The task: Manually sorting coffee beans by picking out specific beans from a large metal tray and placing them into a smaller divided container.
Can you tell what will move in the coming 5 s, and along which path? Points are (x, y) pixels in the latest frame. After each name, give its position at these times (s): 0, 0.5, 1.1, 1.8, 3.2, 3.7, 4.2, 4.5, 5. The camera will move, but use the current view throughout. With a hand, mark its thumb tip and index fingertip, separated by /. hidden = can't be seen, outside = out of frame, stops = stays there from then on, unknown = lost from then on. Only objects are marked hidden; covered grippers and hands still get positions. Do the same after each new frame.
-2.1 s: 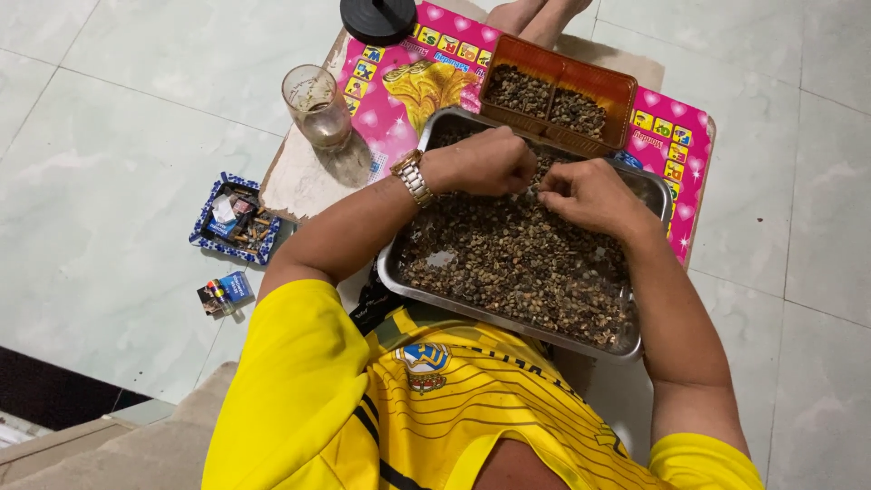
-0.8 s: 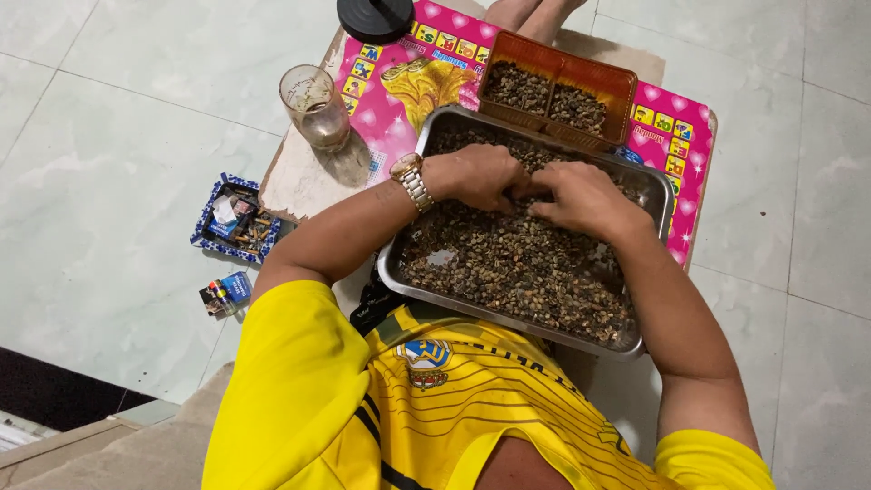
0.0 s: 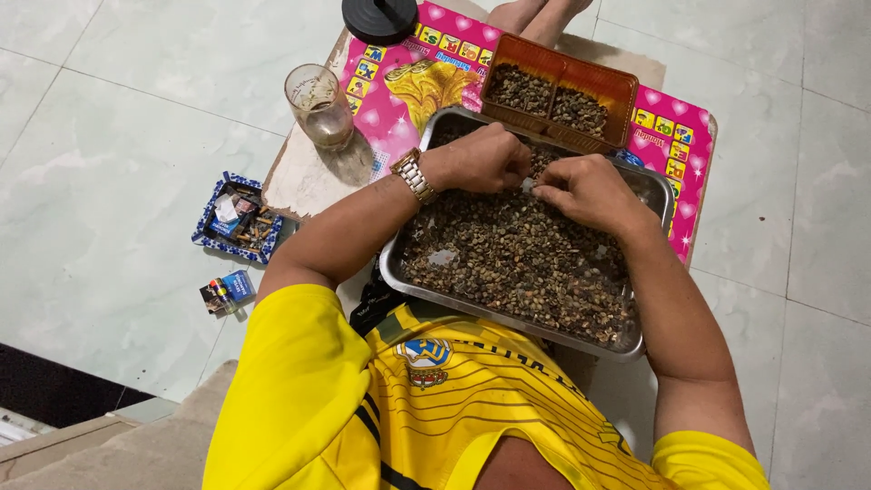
left hand: (516, 180)/(523, 180) (558, 104)/(570, 52) (508, 209)/(509, 206) (511, 217)/(513, 209) (539, 101)/(540, 111) (519, 207)/(516, 190) (519, 195)/(515, 192) (517, 183)/(520, 184) (553, 91)/(558, 84)
right hand: (543, 193)/(543, 194) (546, 199)/(537, 190) (541, 206)/(547, 205) (536, 220)/(539, 216) (544, 193)/(546, 186) (552, 168)/(553, 164) (539, 202)/(542, 203) (538, 200)/(541, 199) (554, 189)/(547, 187)

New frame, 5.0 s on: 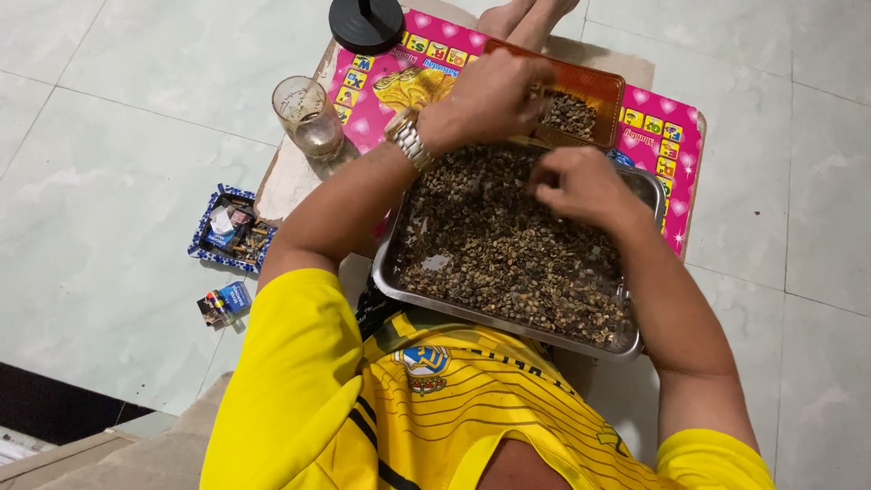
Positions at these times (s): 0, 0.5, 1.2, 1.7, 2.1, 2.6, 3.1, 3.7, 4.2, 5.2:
left hand: (542, 94)/(546, 86) (422, 306)/(416, 302) (338, 331)/(330, 340) (352, 331)/(354, 334) (359, 304)/(355, 311) (369, 322)/(378, 301) (278, 281)/(273, 294) (492, 126)/(474, 147) (510, 214)/(503, 207) (517, 202)/(521, 205)
right hand: (546, 191)/(540, 189) (595, 125)/(595, 96) (662, 331)/(663, 319) (588, 445)/(588, 442) (524, 443)/(525, 436) (523, 394)/(523, 386) (554, 387)/(555, 382) (562, 231)/(567, 207) (532, 220)/(539, 205) (539, 205)/(534, 203)

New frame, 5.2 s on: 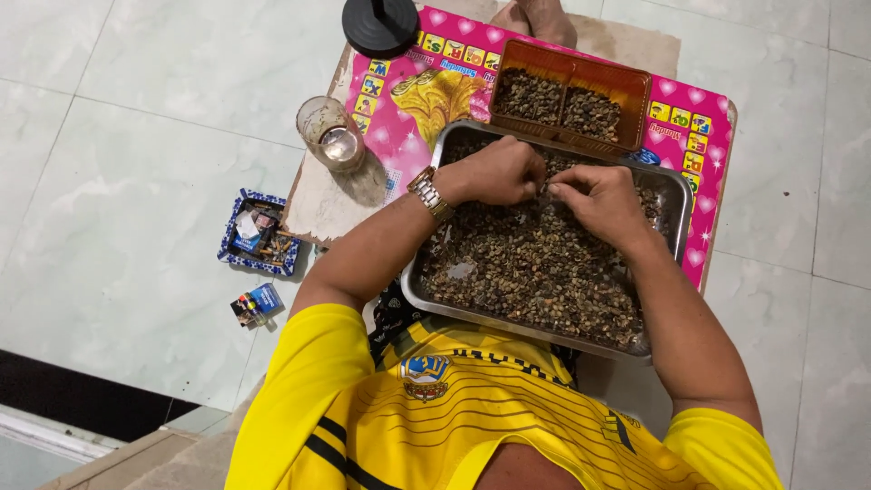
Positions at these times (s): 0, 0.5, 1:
left hand: (535, 187)/(540, 190) (551, 66)/(558, 59) unknown

